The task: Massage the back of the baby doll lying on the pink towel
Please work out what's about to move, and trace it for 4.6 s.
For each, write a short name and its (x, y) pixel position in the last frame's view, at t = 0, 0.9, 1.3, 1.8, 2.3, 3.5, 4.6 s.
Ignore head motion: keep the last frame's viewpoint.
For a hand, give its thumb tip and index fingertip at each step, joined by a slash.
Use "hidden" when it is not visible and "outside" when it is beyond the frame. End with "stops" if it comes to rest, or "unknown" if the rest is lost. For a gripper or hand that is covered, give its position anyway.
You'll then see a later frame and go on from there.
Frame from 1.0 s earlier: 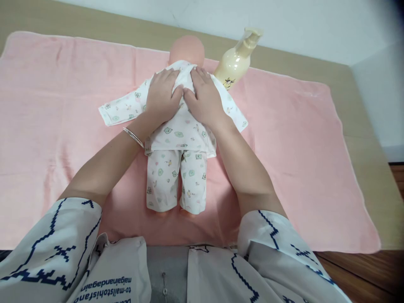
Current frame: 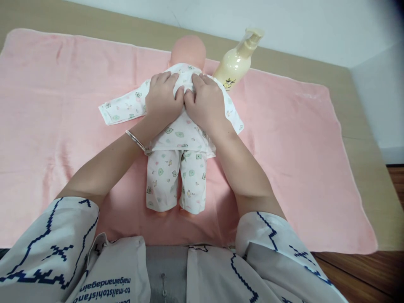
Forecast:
left hand: (180, 90)/(181, 77) (184, 88)/(184, 76) (186, 88)/(190, 80) (183, 90)/(188, 72) (184, 89)/(187, 83) (183, 90)/(191, 72) (177, 86)/(181, 75)
right hand: (190, 91)/(187, 81) (188, 91)/(183, 80) (189, 88)/(185, 93) (189, 90)/(180, 83) (188, 90)/(189, 99) (190, 91)/(186, 72) (190, 86)/(183, 74)

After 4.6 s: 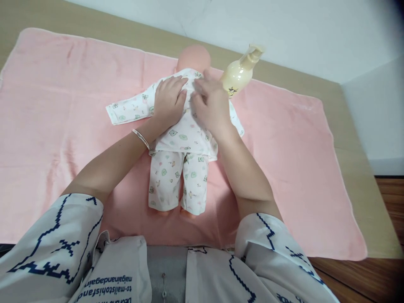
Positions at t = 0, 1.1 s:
left hand: (184, 91)/(188, 80) (222, 42)/(232, 47)
right hand: (197, 92)/(191, 80) (257, 55)/(280, 12)

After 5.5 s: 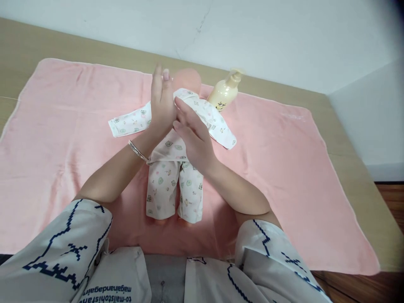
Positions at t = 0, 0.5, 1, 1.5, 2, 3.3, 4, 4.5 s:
left hand: (164, 67)/(170, 62) (170, 90)/(177, 96) (167, 91)/(175, 99) (171, 92)/(178, 98) (182, 99)/(180, 96) (186, 107)/(185, 99) (180, 107)/(184, 97) (182, 105)/(184, 99)
right hand: (177, 117)/(173, 92) (179, 109)/(173, 99) (179, 110)/(174, 101) (178, 112)/(174, 103) (186, 105)/(191, 102) (188, 109)/(186, 97) stops

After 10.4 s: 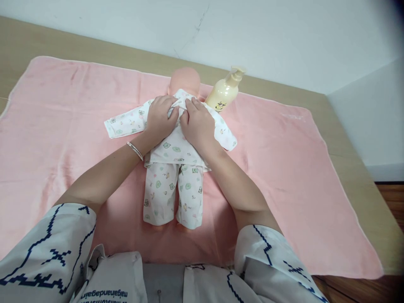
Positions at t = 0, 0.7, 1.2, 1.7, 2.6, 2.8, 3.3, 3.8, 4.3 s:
left hand: (181, 105)/(180, 102) (180, 107)/(180, 102) (180, 106)/(181, 102) (180, 106)/(178, 97) (174, 104)/(176, 99) (174, 106)/(176, 101) (190, 110)/(189, 99) (202, 56)/(219, 65) (196, 60)/(220, 57)

